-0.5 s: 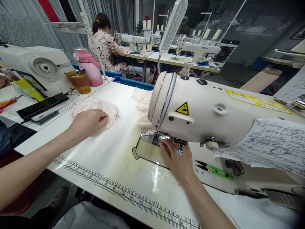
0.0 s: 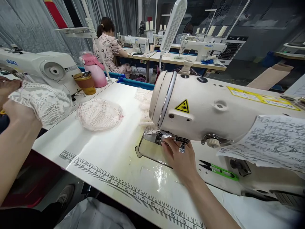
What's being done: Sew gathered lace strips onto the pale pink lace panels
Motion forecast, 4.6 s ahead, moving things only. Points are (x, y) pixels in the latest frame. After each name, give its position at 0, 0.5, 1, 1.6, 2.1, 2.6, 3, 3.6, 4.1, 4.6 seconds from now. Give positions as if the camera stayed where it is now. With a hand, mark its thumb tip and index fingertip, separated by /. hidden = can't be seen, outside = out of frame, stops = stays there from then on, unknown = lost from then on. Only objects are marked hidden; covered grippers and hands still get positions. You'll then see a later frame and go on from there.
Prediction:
pale pink lace panel: (113, 128) (126, 148) (142, 172) (143, 168) (145, 165) (145, 164) (145, 163) (144, 151) (146, 146) (147, 147)
right hand: (165, 142)/(163, 139) (167, 142)/(165, 139) (172, 149)/(161, 147) (172, 149)/(162, 143) (170, 146)/(163, 142) (171, 150)/(163, 140) (171, 149)/(164, 139) (167, 158)/(159, 159) (160, 158)/(161, 162) (159, 156)/(155, 156)

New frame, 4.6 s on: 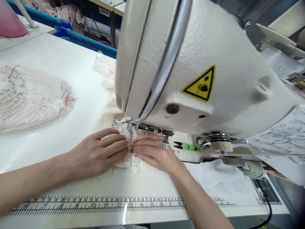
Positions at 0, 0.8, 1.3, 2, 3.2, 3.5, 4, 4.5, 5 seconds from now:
pale pink lace panel: (118, 139) (117, 134) (116, 131) (116, 126) (117, 122) (120, 122) (116, 123) (114, 122) (112, 121)
left hand: (120, 151)/(127, 152) (125, 156)/(131, 146) (126, 156)/(128, 145) (114, 140)/(125, 136) (123, 142)/(134, 131) (124, 140)/(135, 132) (120, 138)/(127, 136) (120, 134)/(131, 132) (115, 138)/(130, 132)
right hand: (134, 151)/(130, 152) (135, 147)/(130, 145) (132, 149)/(127, 148) (131, 141)/(125, 143) (139, 136)/(133, 137) (139, 134)/(134, 136) (134, 138)/(128, 137) (129, 138)/(125, 141) (128, 139)/(124, 144)

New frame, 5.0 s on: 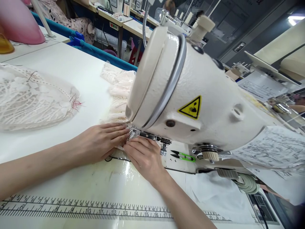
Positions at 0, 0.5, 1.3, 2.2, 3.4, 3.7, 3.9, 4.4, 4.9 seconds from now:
left hand: (116, 143)/(130, 138) (122, 145)/(129, 137) (125, 148)/(130, 137) (118, 148)/(133, 140) (119, 146)/(135, 140) (120, 145)/(134, 140) (120, 143)/(134, 140) (121, 144)/(133, 137) (124, 147)/(132, 138)
right hand: (128, 145)/(123, 150) (133, 143)/(127, 147) (138, 143)/(133, 143) (142, 141)/(135, 140) (134, 143)/(129, 148) (132, 142)/(128, 149) (134, 142)/(130, 148) (134, 140)/(129, 145) (131, 147)/(134, 141)

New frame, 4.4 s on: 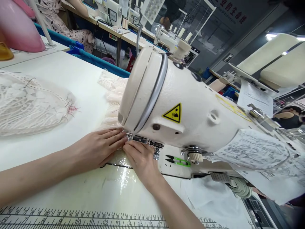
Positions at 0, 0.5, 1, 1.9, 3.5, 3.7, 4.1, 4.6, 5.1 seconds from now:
pale pink lace panel: (111, 128) (110, 127) (113, 126) (112, 129) (112, 119) stops
pale pink lace panel: (33, 104) (33, 104) (33, 104) (33, 104) (1, 101) (24, 143) (92, 178) (96, 184) (96, 176)
left hand: (116, 149)/(128, 142) (118, 152)/(126, 143) (121, 150)/(128, 140) (121, 151)/(128, 142) (54, 113)/(63, 101) (72, 130)/(83, 125) (110, 171)/(120, 152) (120, 148)/(113, 149) (114, 140)/(115, 135)
right hand: (129, 145)/(124, 150) (125, 152)/(128, 146) (129, 147)/(133, 143) (125, 149)/(130, 144) unknown

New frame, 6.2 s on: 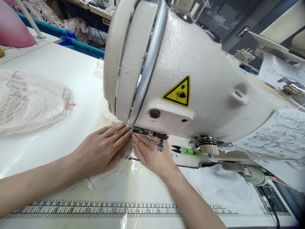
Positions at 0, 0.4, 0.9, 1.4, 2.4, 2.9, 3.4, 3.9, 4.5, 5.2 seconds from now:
pale pink lace panel: (106, 159) (108, 158) (107, 147) (114, 137) (117, 137) (116, 136) (113, 133) (112, 133) (112, 130) (117, 129)
left hand: (123, 147)/(132, 137) (123, 146)/(132, 136) (98, 189)/(117, 172) unknown
right hand: (136, 147)/(130, 136) (135, 145)/(131, 135) (141, 147)/(128, 144) (132, 148)/(126, 149) (132, 147)/(127, 147) (138, 145)/(132, 144) (132, 143)/(126, 144) (127, 143)/(122, 146) (133, 142)/(128, 143) (139, 142)/(132, 142)

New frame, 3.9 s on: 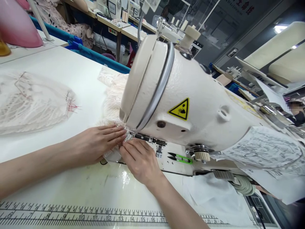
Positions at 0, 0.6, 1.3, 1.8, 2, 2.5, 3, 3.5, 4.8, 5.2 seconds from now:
pale pink lace panel: (112, 137) (112, 134) (117, 133) (118, 131) (117, 131) (116, 129) (115, 132) (114, 130) stops
left hand: (106, 146)/(128, 139) (114, 151)/(127, 138) (115, 151)/(130, 139) (119, 148)/(131, 136) (118, 148)/(130, 142) (112, 144)/(127, 140) (115, 149)/(111, 156) (114, 156)/(130, 142) (117, 153)/(131, 142) (117, 153)/(131, 140)
right hand: (126, 148)/(121, 150) (132, 147)/(126, 147) (137, 147)/(130, 146) (138, 144)/(131, 141) (138, 144)/(131, 143) (134, 147)/(127, 148) (122, 156)/(121, 155) (123, 155)/(118, 161) (132, 152)/(124, 157) (135, 148)/(129, 154)

